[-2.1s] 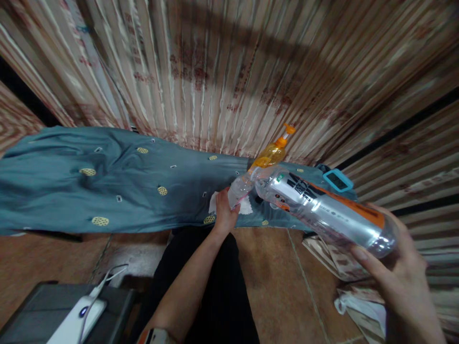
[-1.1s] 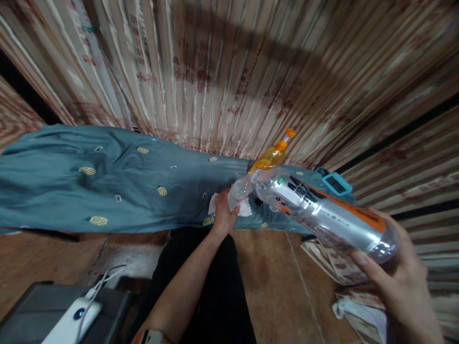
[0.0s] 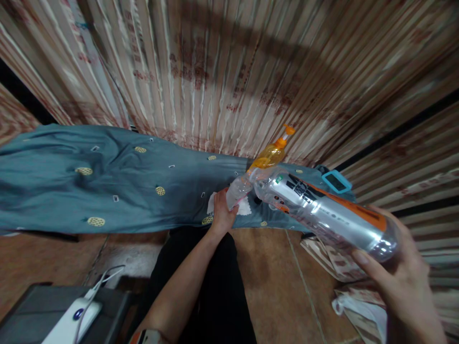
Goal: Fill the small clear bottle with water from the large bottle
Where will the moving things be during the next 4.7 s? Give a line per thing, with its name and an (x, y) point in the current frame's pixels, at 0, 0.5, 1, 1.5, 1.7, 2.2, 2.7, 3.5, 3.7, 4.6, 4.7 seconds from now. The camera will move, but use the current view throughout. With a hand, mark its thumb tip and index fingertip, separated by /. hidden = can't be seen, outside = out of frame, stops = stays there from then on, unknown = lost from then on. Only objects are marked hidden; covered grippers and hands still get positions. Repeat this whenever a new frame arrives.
right hand: (345, 246)/(372, 206) (348, 246)/(375, 206) (343, 246)/(372, 205) (345, 248)/(376, 206) (347, 249)/(382, 206) (349, 249)/(375, 215) (348, 247)/(376, 212) (351, 246)/(391, 207) stops

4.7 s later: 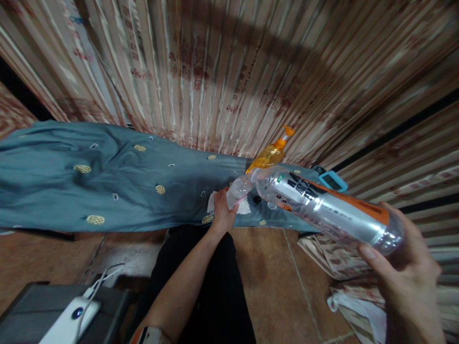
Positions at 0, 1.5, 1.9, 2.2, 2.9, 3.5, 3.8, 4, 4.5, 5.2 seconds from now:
right hand: (346, 241)/(384, 204) (347, 242)/(387, 204) (346, 242)/(388, 204) (346, 242)/(388, 203) (349, 243)/(393, 203) (347, 243)/(393, 202) (348, 244)/(391, 202) (347, 244)/(391, 203) (348, 243)/(393, 203) (353, 238)/(395, 199)

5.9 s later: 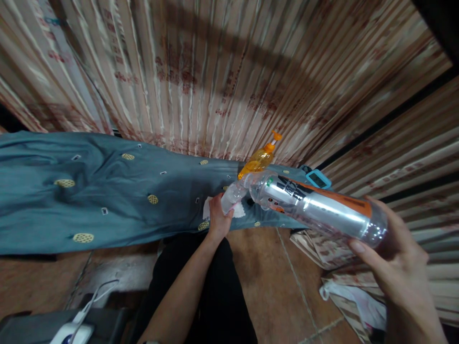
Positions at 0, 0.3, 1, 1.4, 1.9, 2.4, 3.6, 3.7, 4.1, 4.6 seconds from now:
right hand: (340, 235)/(369, 199) (339, 234)/(370, 197) (340, 235)/(369, 196) (340, 234)/(370, 195) (340, 234)/(369, 194) (340, 233)/(369, 193) (343, 231)/(377, 194) (342, 231)/(376, 194) (343, 231)/(375, 190) (345, 233)/(377, 195)

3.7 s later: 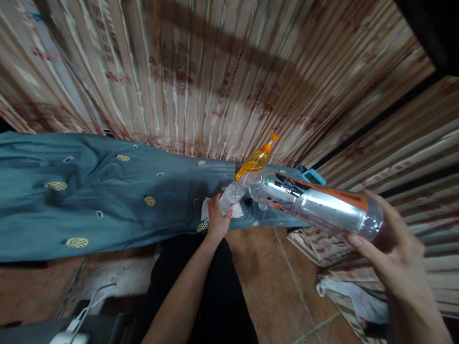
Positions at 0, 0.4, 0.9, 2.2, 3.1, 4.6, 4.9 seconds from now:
right hand: (339, 229)/(370, 192) (340, 229)/(369, 188) (341, 230)/(370, 193) (340, 221)/(373, 187) (341, 221)/(371, 184) stops

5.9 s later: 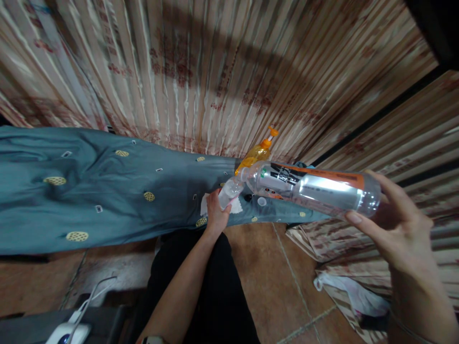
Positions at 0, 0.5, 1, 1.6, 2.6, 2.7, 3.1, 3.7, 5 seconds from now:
right hand: (335, 213)/(370, 173) (335, 212)/(370, 171) (337, 211)/(369, 169) (337, 209)/(370, 167) (338, 209)/(371, 166) (339, 208)/(373, 165) (339, 210)/(370, 164) (339, 209)/(372, 163) (338, 207)/(367, 158)

